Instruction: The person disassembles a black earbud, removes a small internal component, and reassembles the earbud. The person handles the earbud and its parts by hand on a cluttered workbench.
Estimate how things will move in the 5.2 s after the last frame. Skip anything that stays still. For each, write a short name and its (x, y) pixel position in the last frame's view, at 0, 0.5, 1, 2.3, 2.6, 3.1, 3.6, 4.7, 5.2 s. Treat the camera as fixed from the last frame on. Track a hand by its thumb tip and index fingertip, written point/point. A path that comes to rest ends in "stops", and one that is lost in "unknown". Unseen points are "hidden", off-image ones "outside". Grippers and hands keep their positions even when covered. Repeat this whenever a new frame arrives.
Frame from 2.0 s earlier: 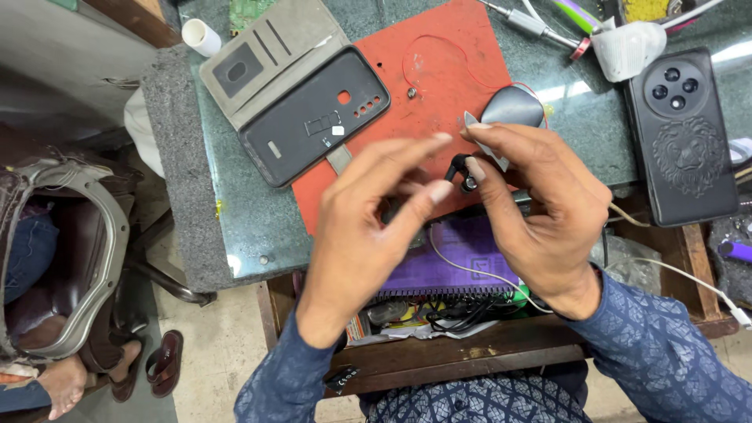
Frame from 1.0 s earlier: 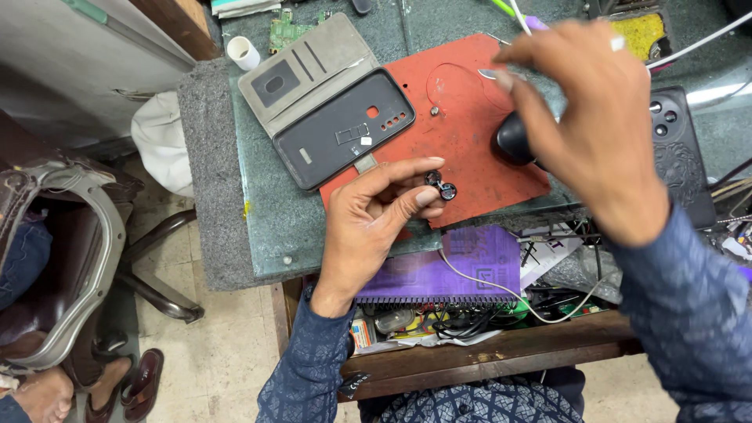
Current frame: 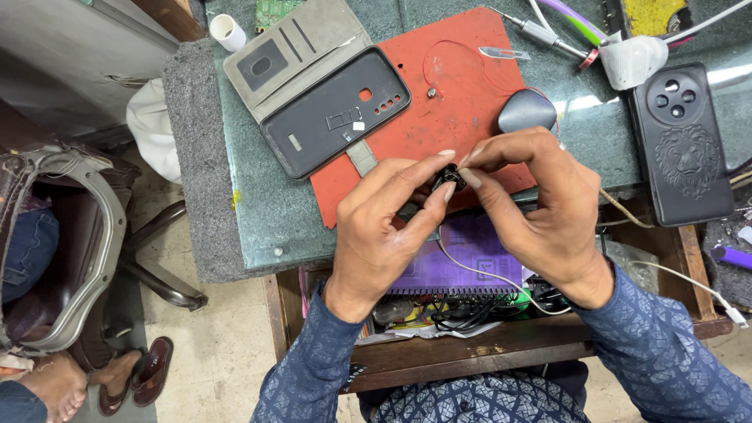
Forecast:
black earbud: (448, 177) (448, 178) (445, 189) (440, 185) (438, 182) (443, 176) (451, 181) (447, 177) (446, 195)
left hand: (448, 192)/(446, 154) (436, 191)/(436, 164) (428, 189)/(428, 171) (429, 188)/(430, 168) (421, 186)/(423, 165) (419, 184)/(421, 163) (432, 191)/(438, 164) (439, 198)/(441, 164) (435, 198)/(442, 166)
right hand: (471, 171)/(485, 156) (475, 184)/(502, 171) (473, 187)/(503, 175) (457, 192)/(496, 150) (450, 204)/(465, 154) (463, 186)/(471, 164) (473, 185)/(480, 164) (463, 183)/(464, 155) (459, 196)/(455, 176)

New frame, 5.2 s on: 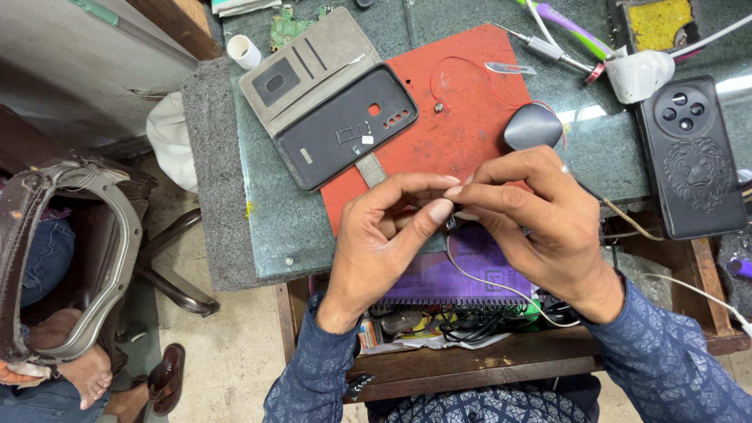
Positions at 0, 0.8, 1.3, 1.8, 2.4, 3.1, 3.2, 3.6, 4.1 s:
black earbud: (454, 207) (445, 194) (449, 194) (452, 195) (448, 188) (456, 189) stops
left hand: (443, 209)/(450, 178) (444, 203)/(441, 175) (446, 201)/(447, 168) (443, 202)/(444, 175) (445, 199)/(439, 176) (449, 210)/(453, 196) (448, 212)/(454, 198) (447, 212)/(454, 197) (455, 211)/(449, 192)
right hand: (466, 208)/(462, 188) (472, 201)/(474, 169) (475, 197)/(497, 169) (477, 199)/(502, 189) (481, 195)/(492, 179) (482, 199)/(470, 200) (482, 200)/(470, 201) (477, 202)/(468, 200) (476, 203)/(470, 200)

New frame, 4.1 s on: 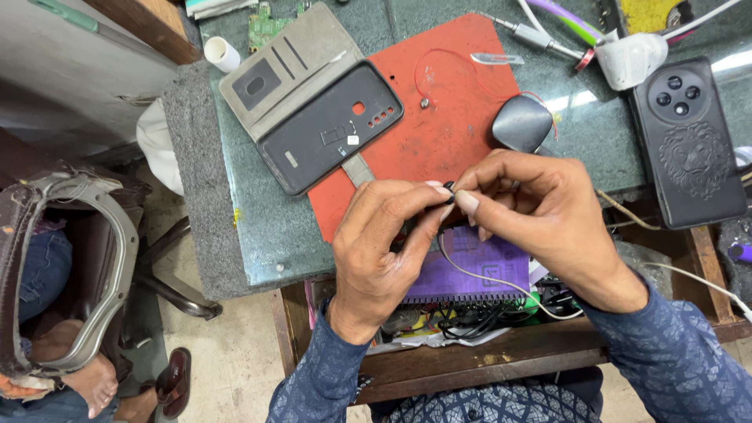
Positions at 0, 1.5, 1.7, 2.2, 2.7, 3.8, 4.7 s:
black earbud: (449, 189) (437, 196) (439, 199) (444, 205) (446, 200) (445, 199) (423, 183)
left hand: (446, 210)/(438, 192) (434, 203)/(425, 180) (434, 204)/(428, 178) (437, 208)/(443, 181) (437, 205)/(442, 177) (436, 204)/(437, 179) (419, 189)/(416, 164)
right hand: (468, 201)/(461, 197) (464, 206)/(467, 196) (465, 208)/(470, 195) (465, 201)/(472, 190) (467, 197)/(470, 184) (468, 201)/(473, 189) (472, 177)/(469, 161)

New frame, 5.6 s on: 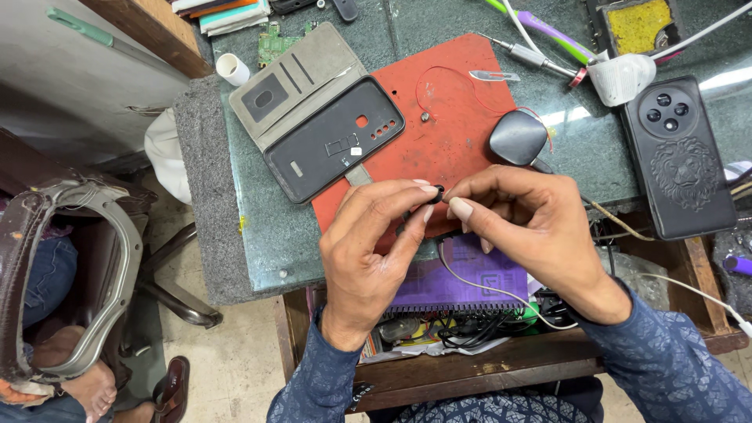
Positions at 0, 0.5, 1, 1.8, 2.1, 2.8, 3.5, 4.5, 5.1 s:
black earbud: (435, 195) (443, 194) (444, 193) (443, 216) (442, 217) (437, 219) (442, 223) (444, 217) (426, 202)
left hand: (427, 211)/(426, 190) (436, 217)/(436, 198) (435, 221)/(438, 199) (442, 228)/(438, 200) (440, 226)/(440, 195) (432, 227)/(435, 193) (423, 214)/(424, 198) (429, 212)/(422, 196) (414, 199)/(404, 189)
right hand: (461, 210)/(454, 202) (465, 208)/(454, 201) (469, 205)/(457, 200) (465, 214)/(464, 212) (464, 212)/(464, 211) (462, 214)/(463, 213) (460, 214)/(468, 213) (456, 205)/(463, 201) (543, 158)/(536, 142)

